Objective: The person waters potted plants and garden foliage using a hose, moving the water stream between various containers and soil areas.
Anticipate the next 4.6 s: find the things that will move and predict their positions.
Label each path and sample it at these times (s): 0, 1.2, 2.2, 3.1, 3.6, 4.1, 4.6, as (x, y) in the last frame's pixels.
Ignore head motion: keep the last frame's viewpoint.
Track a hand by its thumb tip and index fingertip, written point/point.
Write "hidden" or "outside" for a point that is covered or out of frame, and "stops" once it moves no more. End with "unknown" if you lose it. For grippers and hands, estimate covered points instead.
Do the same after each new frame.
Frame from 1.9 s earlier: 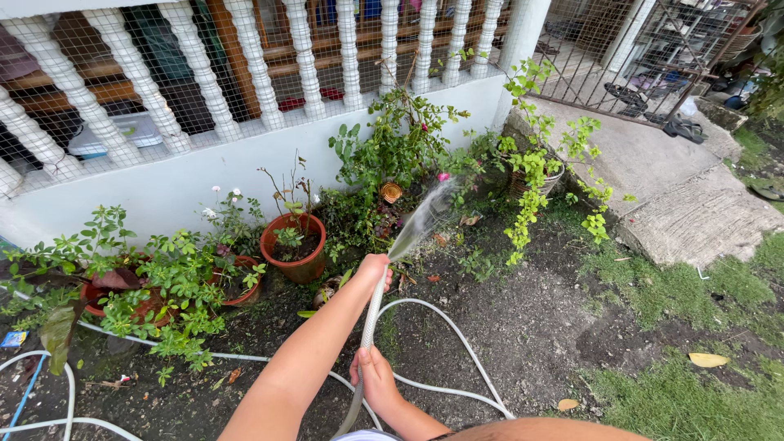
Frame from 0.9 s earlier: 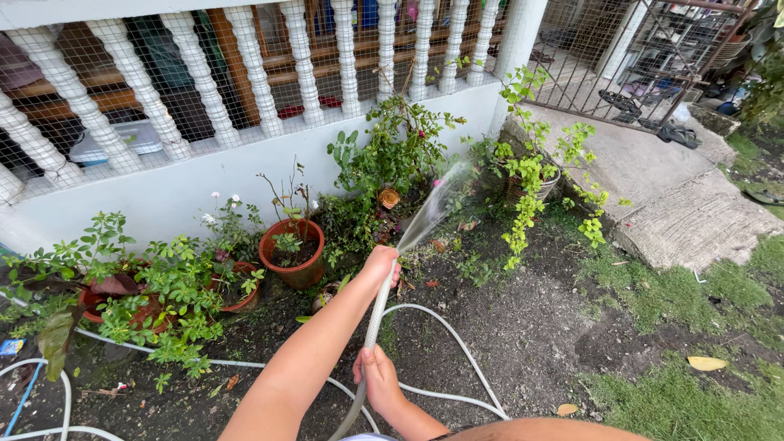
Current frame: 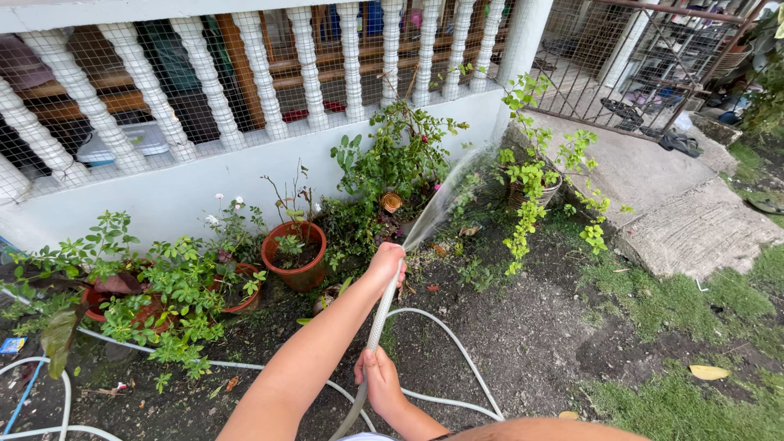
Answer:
left hand: (402, 253)/(402, 251) (390, 258)/(391, 260) (421, 259)/(423, 257) (418, 261)/(420, 261) (419, 263)/(419, 264) (419, 259)/(419, 261) (414, 249)/(414, 247)

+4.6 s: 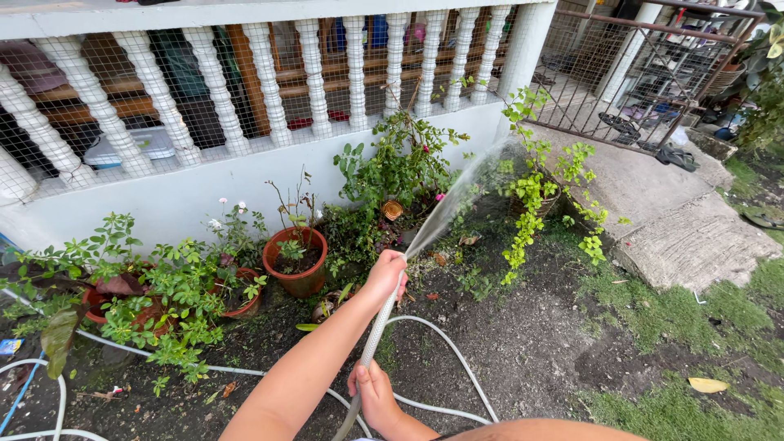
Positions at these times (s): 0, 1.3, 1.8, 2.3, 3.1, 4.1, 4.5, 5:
white garden hose: (374, 339) (378, 326) (370, 326) (373, 324) (387, 303) (399, 318) (343, 312) (355, 330)
left hand: (405, 262)/(405, 259) (426, 274)/(429, 273) (425, 278)/(427, 277) (425, 275)/(428, 274) (421, 265)/(420, 268) (431, 273)/(431, 274) (362, 264)/(361, 261) (368, 275)/(366, 272)
right hand: (361, 365)/(356, 379) (358, 343)/(347, 347) (351, 336)/(344, 344) (355, 335)/(349, 347) (393, 300)/(366, 312) (413, 298)/(399, 308) (351, 293)/(337, 307) (362, 309)/(353, 324)

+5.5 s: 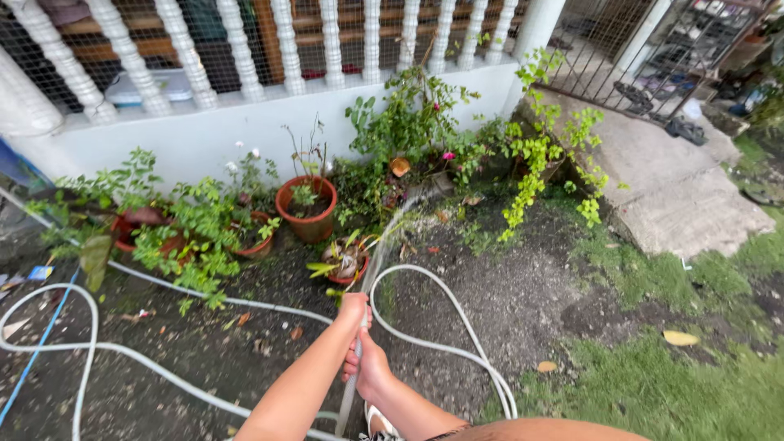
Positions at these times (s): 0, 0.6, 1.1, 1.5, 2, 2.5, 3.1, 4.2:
white garden hose: (355, 361) (425, 415) outside outside outside outside outside outside
left hand: (367, 295)/(367, 304) (421, 380)/(437, 406) outside outside outside outside outside outside
right hand: (364, 328)/(354, 346) (461, 363)/(446, 361) outside outside outside outside outside outside

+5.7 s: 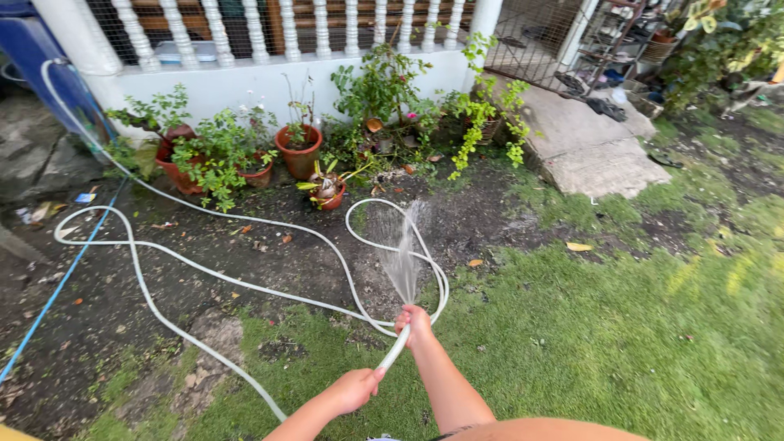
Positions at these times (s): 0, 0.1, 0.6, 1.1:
white garden hose: (393, 353) (392, 352) (401, 335) (387, 363)
left hand: (382, 369)/(372, 393) (380, 368)/(370, 394) (388, 348)/(374, 368) (372, 370)/(352, 386)
right hand: (405, 301)/(408, 307) (400, 301)/(404, 307) (418, 294)/(421, 301) (410, 331)/(412, 338)

